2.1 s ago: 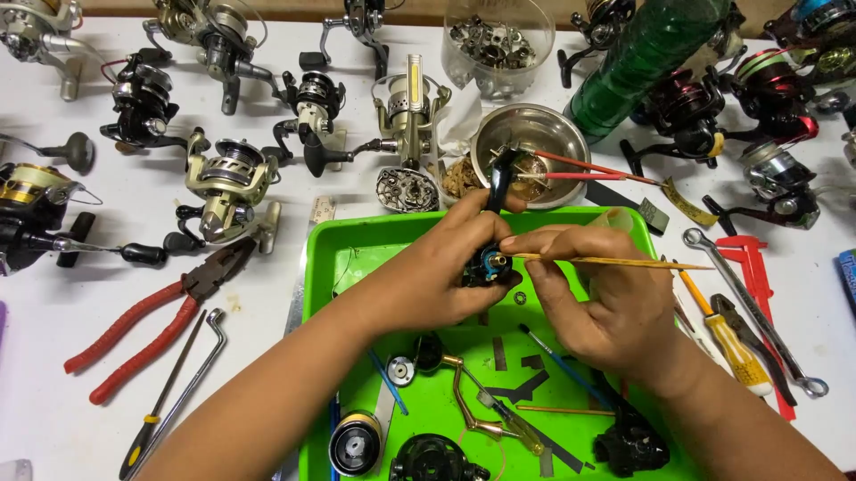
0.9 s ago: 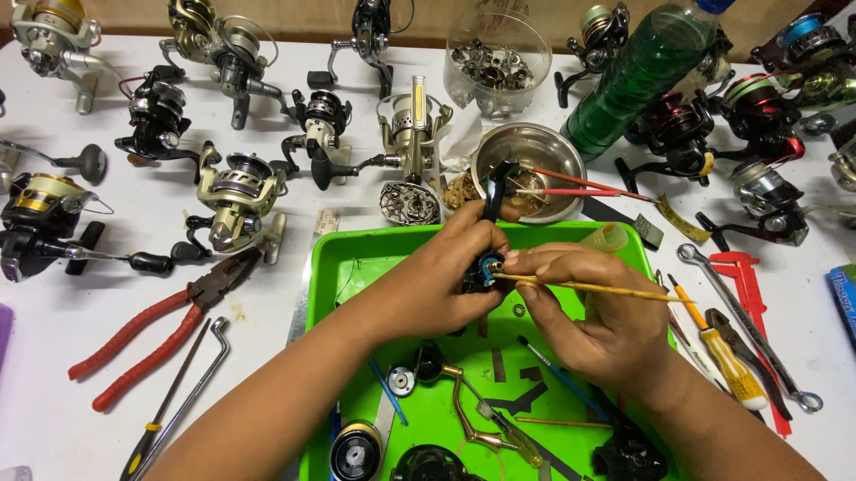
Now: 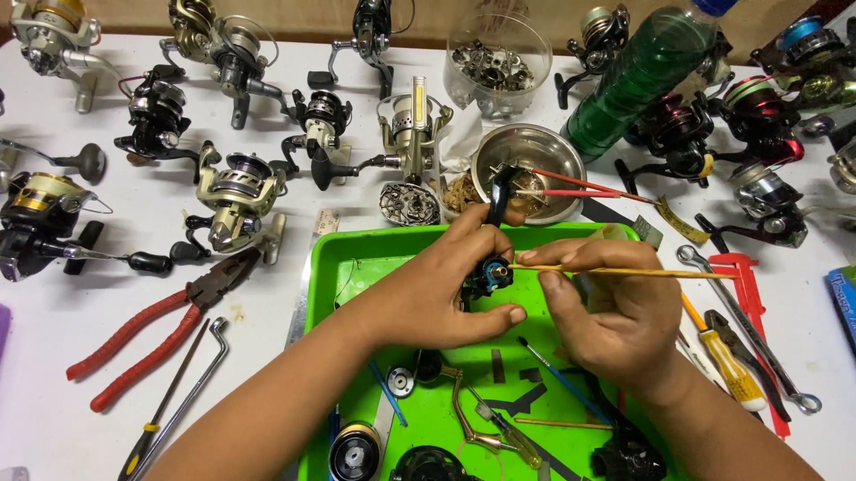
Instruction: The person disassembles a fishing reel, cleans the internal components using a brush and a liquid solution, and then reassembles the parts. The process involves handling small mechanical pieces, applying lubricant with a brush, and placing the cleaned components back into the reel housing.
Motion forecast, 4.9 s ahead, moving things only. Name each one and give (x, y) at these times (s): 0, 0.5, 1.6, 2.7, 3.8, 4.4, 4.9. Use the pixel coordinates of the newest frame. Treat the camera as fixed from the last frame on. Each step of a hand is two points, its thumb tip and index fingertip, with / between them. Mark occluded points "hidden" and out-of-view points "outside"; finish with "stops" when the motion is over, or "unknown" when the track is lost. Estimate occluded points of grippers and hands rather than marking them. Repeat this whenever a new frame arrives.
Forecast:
thin wooden stick: (621, 271) (606, 280) (591, 271) (593, 277) (603, 279) (606, 272) (613, 270)
left hand: (519, 318)/(507, 265) (498, 297)/(512, 264) (480, 303)/(503, 281) (501, 307)/(506, 282) (507, 310)/(511, 276) (495, 308)/(511, 273) (493, 301)/(512, 267)
right hand: (551, 278)/(574, 264) (535, 283)/(559, 271) (529, 285)/(539, 270) (531, 285)/(540, 275) (537, 286)/(545, 276) (541, 285)/(550, 273) (542, 287)/(554, 273)

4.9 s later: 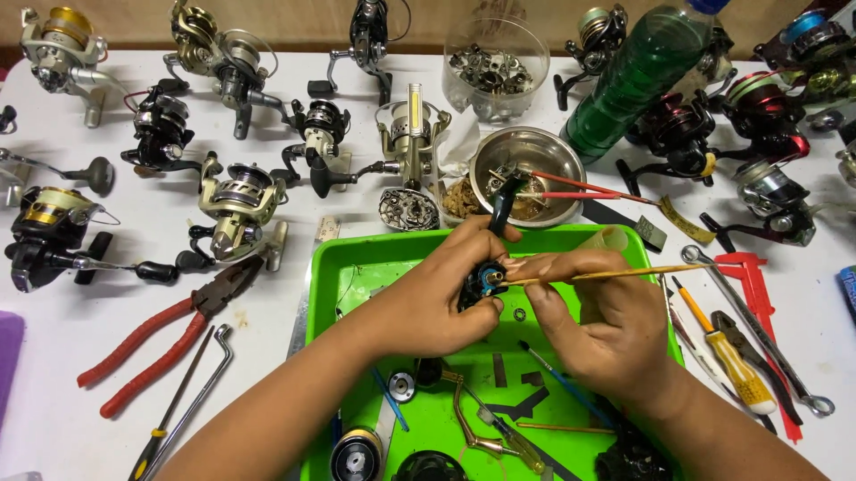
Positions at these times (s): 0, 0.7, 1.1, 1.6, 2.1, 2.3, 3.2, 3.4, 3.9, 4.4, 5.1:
black reel body with blue core: (487, 278) (483, 281) (482, 276) (466, 251) (451, 239) (450, 236) (426, 212) (431, 214) (428, 216) (429, 218) (424, 209)
thin wooden stick: (609, 274) (595, 286) (583, 285) (585, 274) (524, 301) (530, 307) (556, 333) stops
pink-red handled paintbrush: (575, 195) (575, 195) (575, 195) (575, 195) (575, 195) (575, 195) (575, 195) (560, 188) (531, 175) (548, 162) (527, 214)
left hand: (488, 306)/(507, 272) (487, 306)/(505, 276) (489, 302)/(501, 270) (481, 277)/(487, 248) (468, 261)/(478, 232) (467, 258)/(479, 223) (458, 224)/(460, 181) (467, 224)/(464, 185) (460, 226)/(460, 187) (458, 229)/(462, 190) (460, 217)/(457, 181)
right hand: (536, 292)/(547, 278) (528, 295)/(534, 285) (524, 294)/(530, 284) (581, 310)/(563, 265) (550, 336)/(531, 308) (536, 316)/(525, 300) (589, 189)/(584, 169) (559, 184)/(557, 172) (547, 182)/(558, 168) (559, 189)/(572, 173) (542, 235)/(548, 227)

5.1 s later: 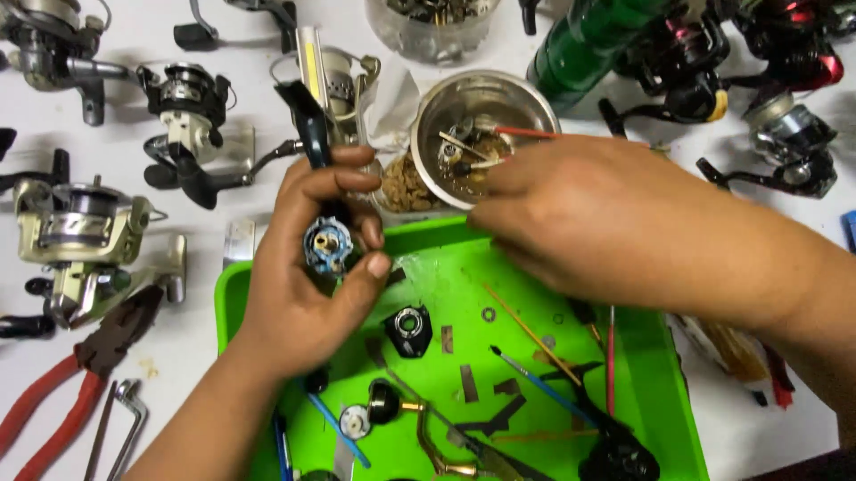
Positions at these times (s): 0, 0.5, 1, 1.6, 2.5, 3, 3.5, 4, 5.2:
black reel body with blue core: (328, 244) (314, 229) (321, 237) (330, 235) (431, 311) (438, 325) (427, 315) stops
left hand: (382, 251)/(374, 192) (356, 251)/(347, 189) (358, 277)/(342, 186) (234, 297)/(364, 152) (222, 190)/(289, 201) (180, 210)/(253, 221) (169, 230)/(250, 239) (132, 229)/(232, 230) (282, 425)/(246, 315)
right hand: (506, 239)/(514, 227) (441, 334)/(433, 323) (411, 313)/(403, 261) (343, 303)/(324, 214) (449, 359)/(418, 301) (471, 345)/(414, 318) (490, 314)/(412, 310) (374, 345)/(342, 340) (678, 359)/(678, 323)

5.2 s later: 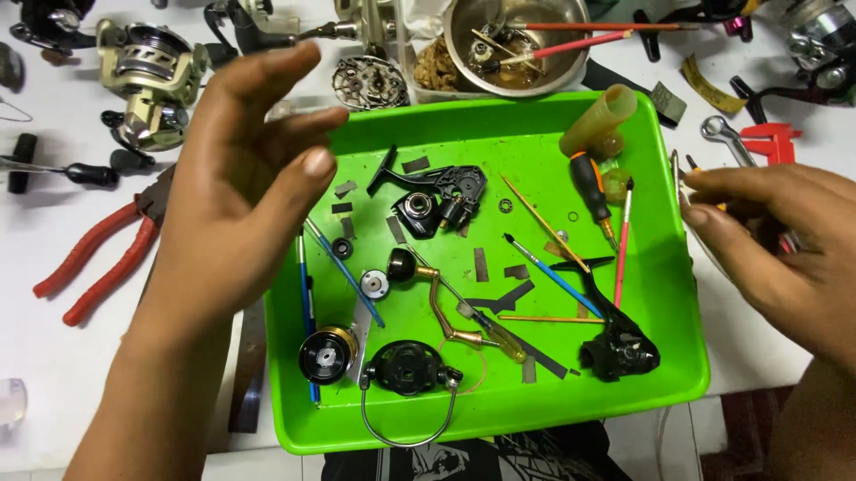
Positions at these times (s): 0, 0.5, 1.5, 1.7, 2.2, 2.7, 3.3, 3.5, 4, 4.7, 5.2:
small flat metal washer: (506, 206) (506, 206) (590, 168) (620, 155) (609, 160) (582, 181) (583, 196) (571, 208) hidden hidden hidden
left hand: (326, 157)/(302, 63) (241, 190)/(207, 124) (282, 202)/(278, 169) (311, 174)/(306, 149) (411, 64)/(427, 47) (509, 46)/(525, 35) (443, 25)/(454, 14) (414, 7)/(428, 2) (411, 3)/(422, 3) (421, 6)/(429, 15) (420, 5)/(429, 17)
right hand: (688, 210)/(692, 179) (544, 240)/(530, 215) (531, 204)/(516, 184) (652, 167)/(621, 154) (616, 173)/(606, 156) (589, 199)/(583, 170) (591, 204)/(580, 199) (585, 206)/(571, 203) (586, 222)/(570, 205) (540, 246)/(577, 247) (560, 272)/(535, 256)

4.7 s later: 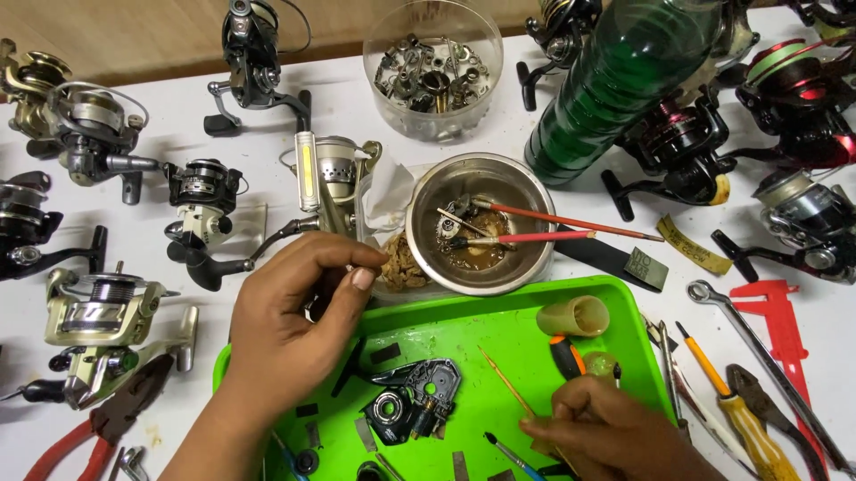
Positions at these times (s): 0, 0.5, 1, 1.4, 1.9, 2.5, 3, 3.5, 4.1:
small metal ball bearing: hidden hidden hidden hidden hidden (546, 458) (474, 444) (431, 437) (268, 387)
left hand: (365, 270)/(377, 267) (364, 267)/(377, 268) (375, 275)/(385, 265) (379, 277)/(386, 267) (382, 276)/(389, 258) outside/(541, 479) (474, 436)/(460, 451) (413, 462)/(418, 478) (266, 393)/(274, 390)
right hand: (529, 425)/(569, 430) (553, 462)/(524, 440) outside/(520, 454) outside (641, 427)/(627, 421) (553, 438)/(562, 431) (487, 458)/(468, 438) (429, 406)/(435, 401) (419, 444)/(400, 410)

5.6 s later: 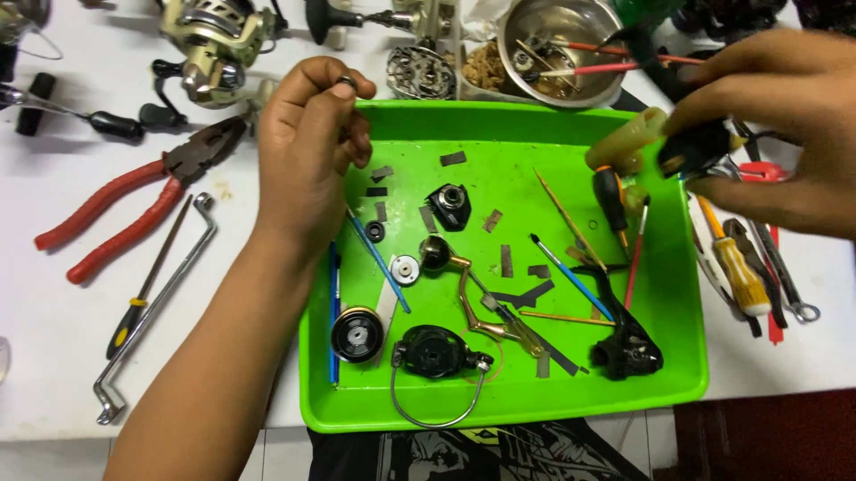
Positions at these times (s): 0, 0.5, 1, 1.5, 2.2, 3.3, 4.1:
black reel body with blue core: (693, 144) (561, 196) (519, 201) (517, 187) stops
small metal ball bearing: (346, 84) (350, 85) (347, 84) (290, 62) (245, 54) (260, 62) (424, 106)
small round black cap: (374, 231) (374, 231) (374, 231) (374, 231) (369, 232) (348, 160) hidden
gold reel handle with black knob: (463, 295) (463, 295) (463, 295) (463, 295) (463, 295) (471, 335) (485, 348)
screwdriver with clear yellow handle: (510, 319) (510, 319) (510, 319) (510, 319) (510, 319) (516, 342) (516, 326)
left hand: (348, 93)/(354, 92) (349, 95)/(351, 92) (347, 92)/(351, 96) (294, 75)/(296, 71) (249, 67)/(250, 59) (262, 74)/(267, 69) (422, 116)/(420, 101)
right hand: (690, 183)/(669, 124) (570, 237)/(541, 197) (547, 230)/(499, 191) (343, 387)/(308, 313) (373, 241)/(365, 211) (442, 309)/(407, 254) (486, 176)/(481, 167)

